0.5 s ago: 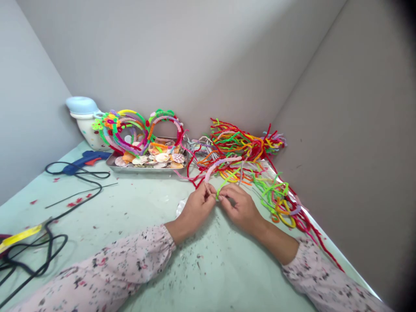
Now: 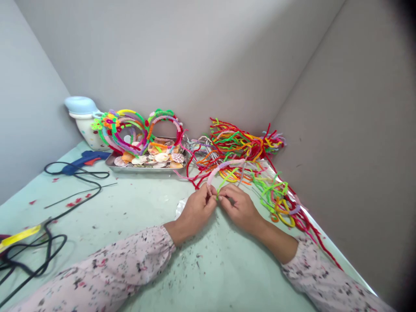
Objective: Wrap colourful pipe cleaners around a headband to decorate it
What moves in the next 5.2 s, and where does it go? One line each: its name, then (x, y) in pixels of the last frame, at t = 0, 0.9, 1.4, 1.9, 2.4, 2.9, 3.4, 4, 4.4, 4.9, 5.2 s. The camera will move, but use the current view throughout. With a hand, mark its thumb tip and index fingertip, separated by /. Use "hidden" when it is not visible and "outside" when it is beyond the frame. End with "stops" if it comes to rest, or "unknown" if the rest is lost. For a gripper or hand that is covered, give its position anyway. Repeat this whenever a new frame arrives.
headband partly wrapped in pink: (215, 170) (208, 165) stops
lime green pipe cleaner: (223, 184) (221, 182) (220, 185) (219, 186) (219, 187) (217, 190) stops

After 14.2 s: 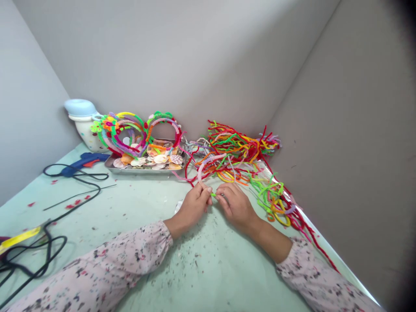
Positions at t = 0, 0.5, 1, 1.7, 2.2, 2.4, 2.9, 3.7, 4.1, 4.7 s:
left hand: (212, 188)/(211, 199) (212, 188)/(211, 199) (212, 189)/(211, 198) (212, 188)/(210, 198) (209, 185)/(208, 197) (208, 183)/(207, 196) (209, 183)/(208, 197) (210, 183)/(208, 200) (211, 183)/(209, 199) (209, 182)/(208, 190)
right hand: (219, 197)/(217, 197) (219, 197)/(217, 198) (220, 197)/(216, 198) (219, 197)/(216, 197) (222, 198)/(214, 192) (221, 198)/(214, 193) (219, 197)/(216, 196) (218, 197)/(216, 196) (218, 198)/(215, 195) (225, 195)/(224, 190)

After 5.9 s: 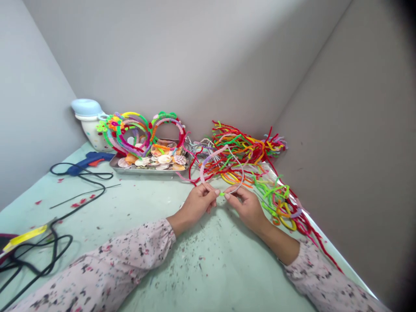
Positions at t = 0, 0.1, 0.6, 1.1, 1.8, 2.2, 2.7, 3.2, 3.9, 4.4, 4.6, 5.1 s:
headband partly wrapped in pink: (205, 162) (204, 162) (204, 163) (205, 164) (206, 164) (205, 164) (204, 164) (201, 170) (203, 173) stops
lime green pipe cleaner: (224, 196) (223, 196) (231, 207) (240, 217) (241, 218) (243, 219) (247, 216) (247, 201) (247, 202) (248, 204) (248, 202) (249, 197)

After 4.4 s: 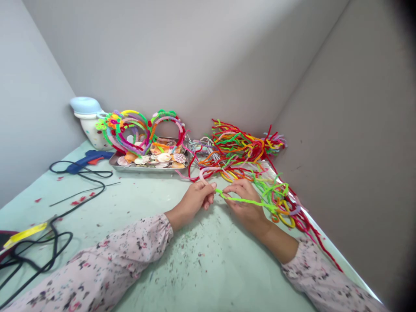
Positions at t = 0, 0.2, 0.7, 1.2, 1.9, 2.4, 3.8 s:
lime green pipe cleaner: (247, 201) (247, 199) (248, 194) (248, 196) (248, 193) (247, 190) (239, 182)

